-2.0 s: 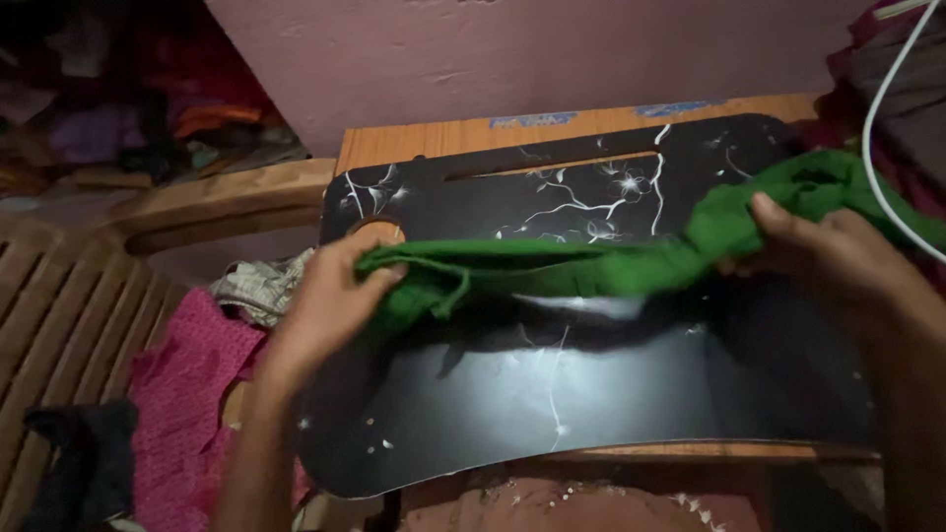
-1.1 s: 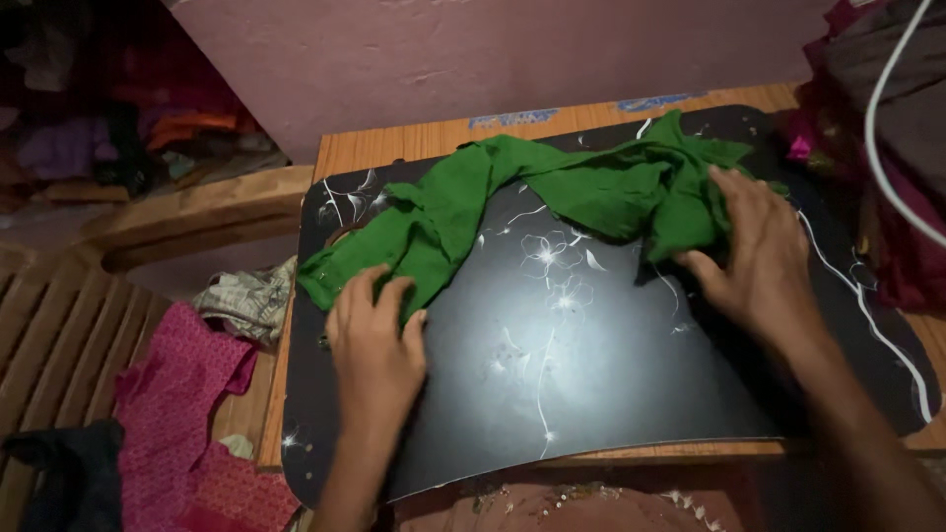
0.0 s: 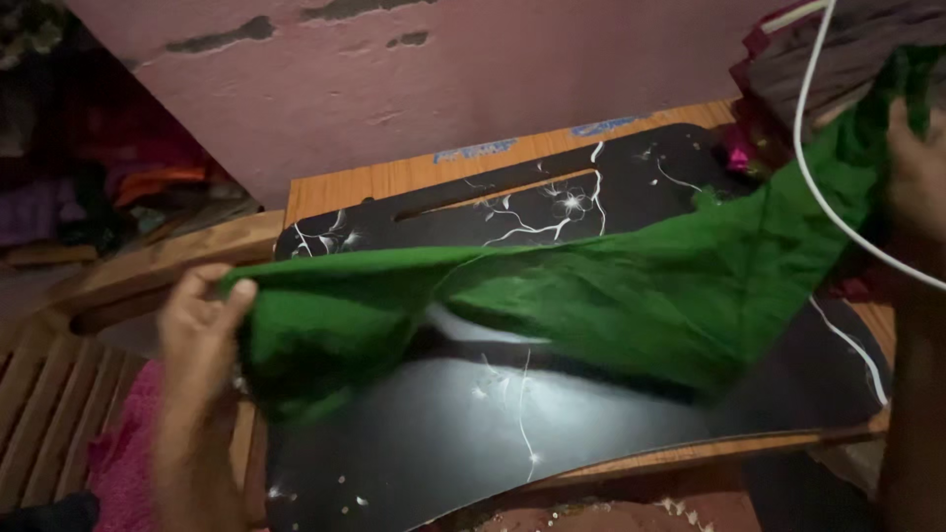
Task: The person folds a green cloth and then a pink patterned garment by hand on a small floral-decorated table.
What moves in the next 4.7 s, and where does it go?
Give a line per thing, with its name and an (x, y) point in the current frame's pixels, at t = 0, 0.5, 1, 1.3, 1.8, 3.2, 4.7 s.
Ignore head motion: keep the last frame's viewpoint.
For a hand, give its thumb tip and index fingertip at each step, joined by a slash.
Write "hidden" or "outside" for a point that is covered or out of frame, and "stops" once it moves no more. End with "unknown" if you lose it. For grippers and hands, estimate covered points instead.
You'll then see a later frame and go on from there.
green cloth blouse: (576, 303) (517, 312) (510, 320) (562, 303) (497, 301) (477, 266) (439, 318)
left hand: (251, 289)/(241, 273) (346, 315)/(308, 279) (322, 308)/(334, 292) (343, 277)/(384, 238) (367, 300)/(344, 246) (172, 287)/(183, 253) (159, 340)/(171, 307)
right hand: (888, 141)/(900, 104) (620, 247)/(612, 202) (574, 275)/(557, 241) (453, 346)/(445, 318) (523, 251)/(526, 256) (681, 157)/(698, 146) (659, 243)/(641, 228)

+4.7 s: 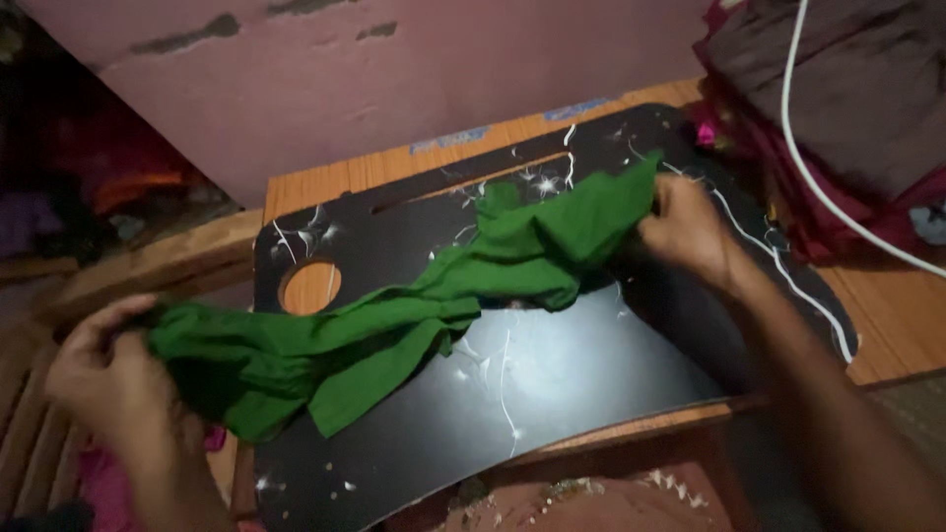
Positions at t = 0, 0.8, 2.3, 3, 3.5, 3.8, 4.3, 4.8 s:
green cloth blouse: (421, 303) (484, 283) (480, 324) (477, 338) (490, 337) (504, 264) (435, 112) (449, 217)
left hand: (138, 334)/(149, 300) (373, 278)/(384, 261) (464, 239)/(465, 224) (468, 253)/(461, 237) (464, 247)/(438, 233) (474, 252)/(447, 202) (332, 168)/(332, 137) (384, 190)/(368, 153)
right hand: (637, 222)/(619, 208) (690, 271)/(676, 249) (487, 255)/(496, 237) (484, 276)/(472, 233) (475, 266)/(461, 252) (480, 169)/(485, 157) (467, 125)/(473, 69) (455, 164)/(445, 125)

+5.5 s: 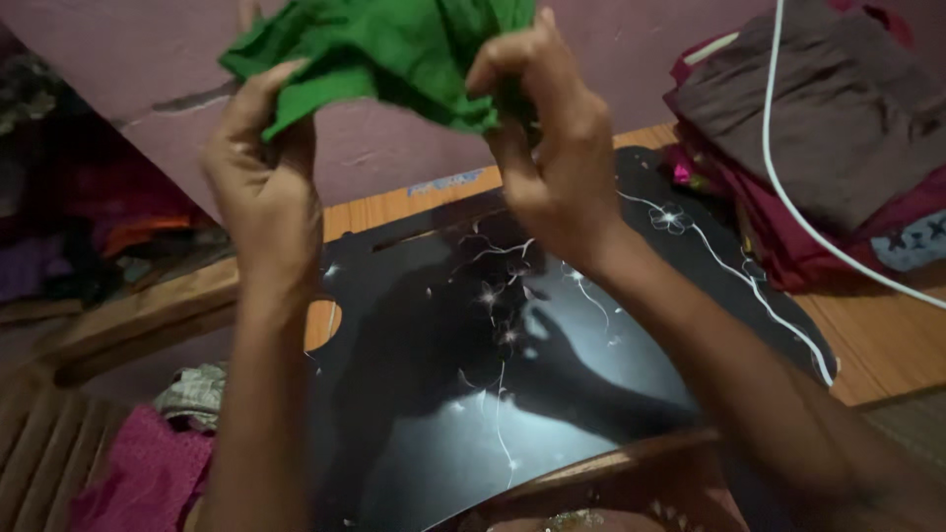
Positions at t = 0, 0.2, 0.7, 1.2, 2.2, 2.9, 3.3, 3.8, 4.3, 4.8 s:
green cloth blouse: (399, 52) (464, 235) (463, 317) (458, 324) (461, 315) (482, 310) (465, 325) (474, 334) (477, 338) (488, 322)
left hand: (306, 115)/(310, 65) (309, 287)/(346, 241) (383, 338)/(381, 305) (406, 323)/(409, 284) (427, 308)/(410, 282) (420, 306)/(402, 285) (422, 312)/(423, 275) (463, 306)/(457, 291) (452, 315)/(456, 290) (468, 314)/(459, 297)
right hand: (508, 114)/(503, 83) (516, 335)/(494, 323) (506, 294)/(495, 249) (488, 263)/(485, 236) (494, 263)/(462, 250) (634, 277)/(617, 273) (504, 288)/(487, 252) (475, 315)/(480, 291) (491, 313)/(476, 289) (544, 286)/(538, 265)

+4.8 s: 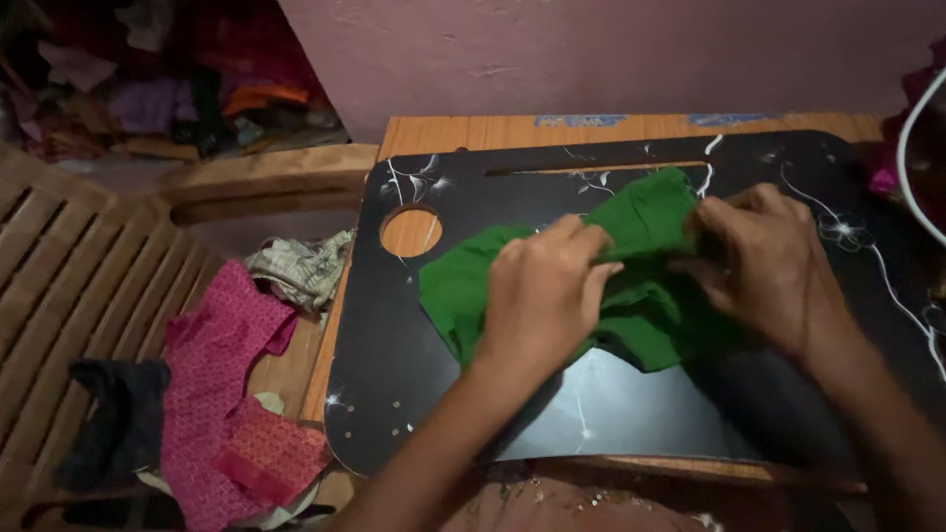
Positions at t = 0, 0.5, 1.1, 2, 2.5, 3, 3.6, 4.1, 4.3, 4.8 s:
green cloth blouse: (621, 281) (606, 289) (557, 293) (583, 299) (584, 304) (572, 307) (567, 274) (606, 215) (589, 249) (591, 246)
left hand: (610, 266)/(605, 245) (538, 239)/(539, 229) (496, 235)/(487, 220) (522, 237)/(530, 223) (515, 252)/(496, 230) (501, 271)/(489, 241) (455, 234)/(462, 201) (459, 265)/(478, 251) (456, 334)/(476, 310) (568, 266)/(569, 216)
right hand: (692, 259)/(697, 233) (732, 191)/(731, 173) (646, 249)/(659, 231) (704, 267)/(720, 246) (710, 262)/(720, 255) (674, 270)/(677, 226) (693, 241)/(694, 221) (777, 263)/(758, 247) (797, 317)/(754, 278) (621, 241)/(635, 185)

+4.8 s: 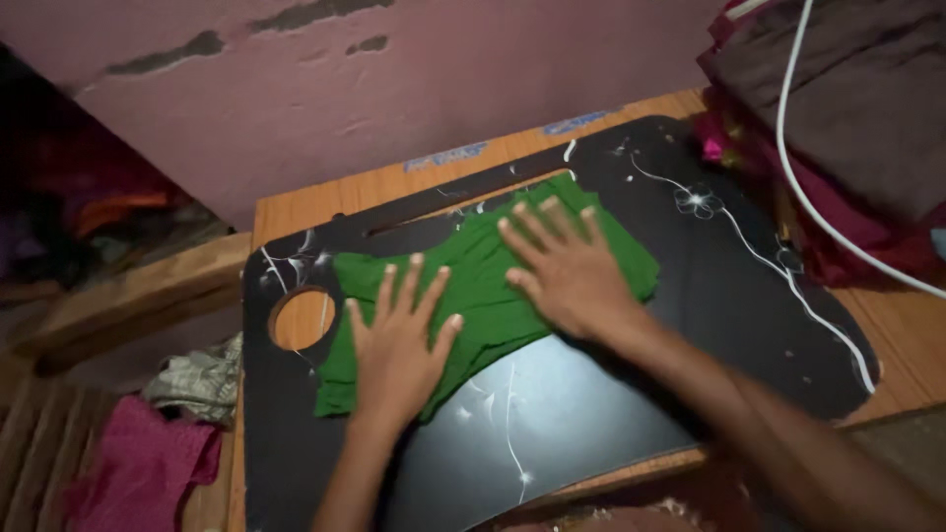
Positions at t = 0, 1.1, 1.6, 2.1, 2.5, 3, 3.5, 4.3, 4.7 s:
green cloth blouse: (480, 288) (485, 282) (482, 284) (497, 273) (492, 267) (500, 291) (482, 287) (484, 312) (492, 254)
left hand: (463, 315)/(451, 265) (320, 400)/(338, 371) (346, 386)/(353, 384) (381, 358)/(374, 339) (367, 346)/(349, 344) (391, 348)/(374, 335) (384, 362)/(387, 345) (430, 325)/(440, 321) (409, 265)/(430, 251)
right hand: (506, 275)/(503, 218) (436, 399)/(421, 363) (419, 439)/(388, 369) (463, 322)/(458, 312) (448, 321)/(451, 268) (415, 415)/(408, 346) (510, 333)/(500, 275) (504, 394)/(478, 373) (519, 241)/(521, 221)

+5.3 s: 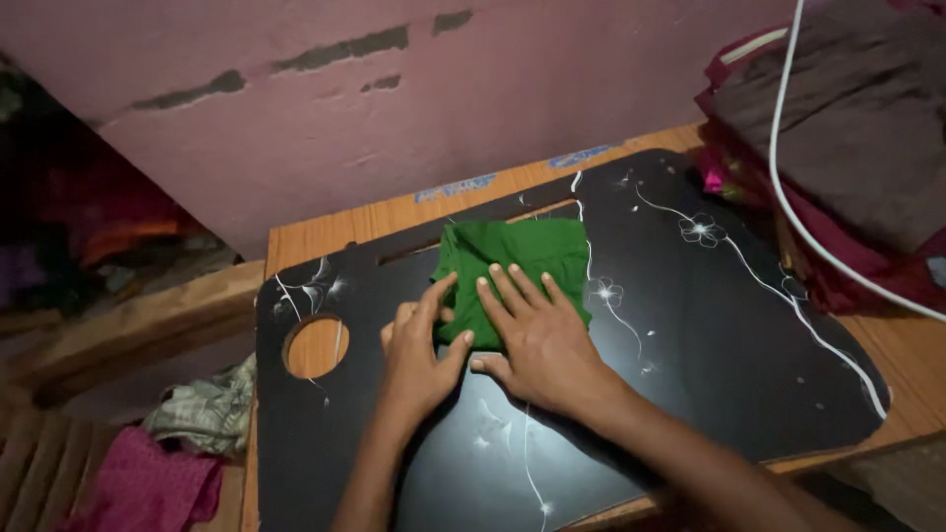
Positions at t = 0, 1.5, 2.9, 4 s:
green cloth blouse: (510, 266) (936, 76) hidden hidden
pink patterned garment: (148, 485) (148, 485) (148, 485) outside
left hand: (468, 334)/(454, 275) (436, 328)/(436, 307) (304, 442)/(272, 395) outside
right hand: (472, 365)/(483, 281) (826, 137)/(887, 43) (317, 390)/(314, 333) (268, 381)/(276, 327)

